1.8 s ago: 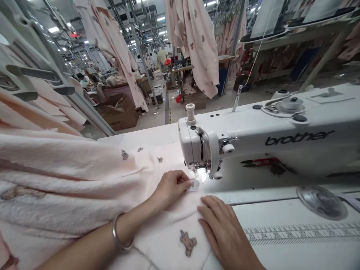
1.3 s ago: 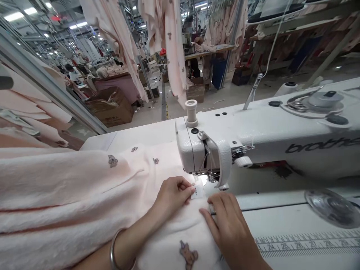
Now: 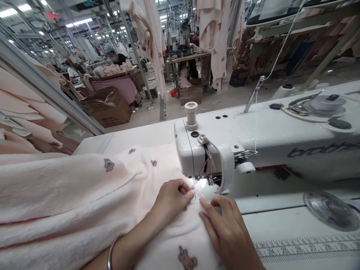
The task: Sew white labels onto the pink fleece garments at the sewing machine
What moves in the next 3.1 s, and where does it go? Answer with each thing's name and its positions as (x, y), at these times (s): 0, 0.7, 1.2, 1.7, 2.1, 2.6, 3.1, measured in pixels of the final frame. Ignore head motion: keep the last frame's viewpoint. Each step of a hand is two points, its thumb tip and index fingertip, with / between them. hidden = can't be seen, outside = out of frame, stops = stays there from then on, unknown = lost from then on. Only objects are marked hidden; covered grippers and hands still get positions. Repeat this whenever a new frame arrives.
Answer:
pink fleece garment: (94, 200) (90, 204) (89, 204) (94, 197) (94, 197) (97, 194) (97, 193)
small white label: (196, 196) (197, 197) (196, 197) (195, 187) (193, 186) (193, 182) hidden
left hand: (191, 193)/(190, 197) (193, 228)/(199, 205) (193, 225)/(199, 205) (188, 212)/(195, 197) (187, 208)/(195, 195) (186, 202)/(193, 194) (185, 196)/(193, 188)
right hand: (205, 212)/(202, 200) (207, 213)/(201, 201) (206, 214)/(201, 198) (202, 203)/(198, 191) (201, 201)/(197, 188) (203, 200)/(198, 187) (206, 203)/(199, 188)

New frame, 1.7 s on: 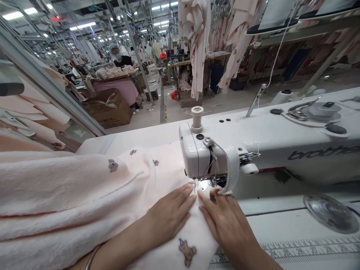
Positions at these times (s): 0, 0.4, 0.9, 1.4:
left hand: (191, 213)/(198, 198) (189, 209)/(197, 196) (189, 203)/(196, 196) (188, 197)/(195, 190)

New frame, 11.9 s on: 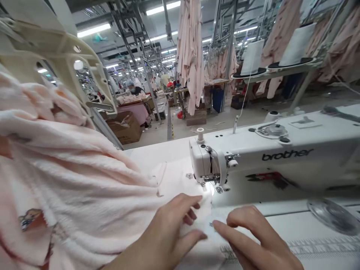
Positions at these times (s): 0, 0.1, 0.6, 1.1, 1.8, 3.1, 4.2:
pink fleece garment: (96, 191) (96, 191) (96, 191) (117, 191) (128, 194) (133, 193) (132, 191)
small white label: (210, 226) (214, 228) (208, 221) (197, 197) (207, 202) (208, 203) (210, 204)
left hand: (206, 239)/(208, 214) (210, 238)/(206, 223) (207, 216)/(201, 220) (194, 196)/(193, 202) (204, 197)/(204, 201) (204, 200)/(204, 204) (204, 231)/(210, 211)
right hand: (234, 238)/(215, 227) (233, 242)/(215, 230) (214, 214)/(216, 228) (213, 248)/(205, 232) (216, 223)/(219, 212) (218, 221)/(214, 208) (216, 220)/(216, 202)

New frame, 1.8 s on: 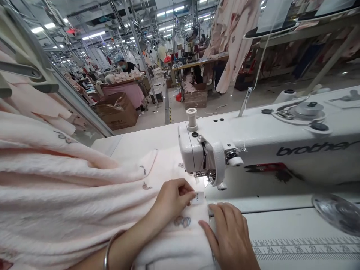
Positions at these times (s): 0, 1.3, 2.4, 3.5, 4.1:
pink fleece garment: (96, 197) (104, 194) (102, 192) (106, 186) (110, 179)
small white label: (197, 198) (199, 198) (201, 200) (197, 182) hidden
left hand: (194, 192)/(194, 197) (195, 195)/(194, 198) (192, 228)/(200, 207) (189, 207)/(196, 190) (191, 198)/(192, 188)
right hand: (206, 220)/(210, 208) (208, 219)/(205, 204) (206, 219)/(208, 199) (202, 200)/(198, 186) (202, 198)/(199, 184)

